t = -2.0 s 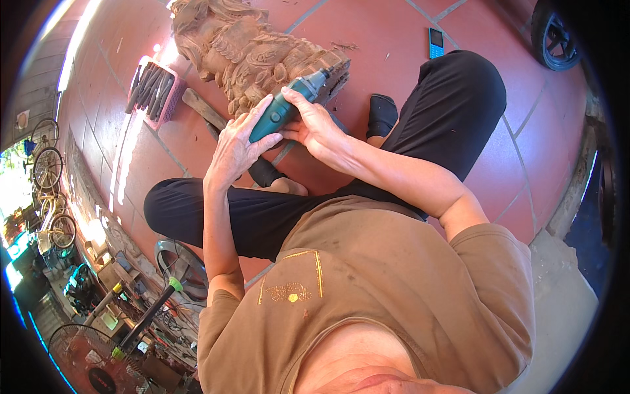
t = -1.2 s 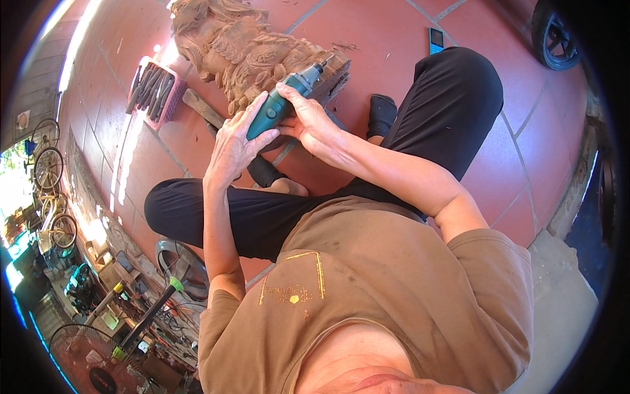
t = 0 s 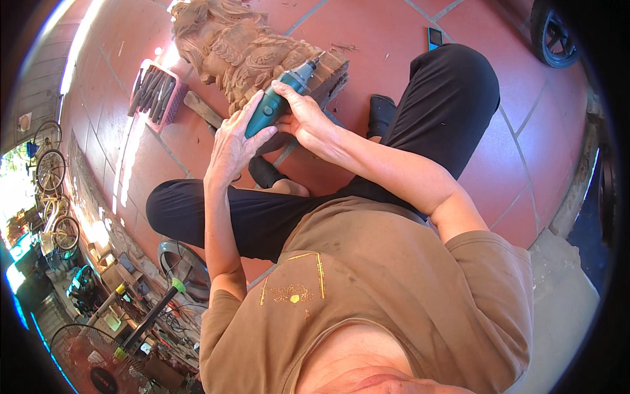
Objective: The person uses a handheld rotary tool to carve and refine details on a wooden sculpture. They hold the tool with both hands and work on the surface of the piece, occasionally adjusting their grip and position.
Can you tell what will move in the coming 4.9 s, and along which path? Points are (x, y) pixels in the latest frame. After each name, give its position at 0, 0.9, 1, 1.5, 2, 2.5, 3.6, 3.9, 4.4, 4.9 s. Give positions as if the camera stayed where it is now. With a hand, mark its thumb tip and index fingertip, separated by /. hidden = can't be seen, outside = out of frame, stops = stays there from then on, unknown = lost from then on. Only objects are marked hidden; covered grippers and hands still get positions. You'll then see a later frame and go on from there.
teal rotary tool: (277, 98) (282, 103) (282, 105) (284, 107) (286, 109) (284, 106) (278, 100) stops
right hand: (275, 82)/(271, 94) (282, 88)/(278, 100) (282, 89)/(279, 101) (285, 92)/(280, 102) (286, 92)/(280, 104) (284, 90)/(281, 103) (275, 85)/(272, 95) stops

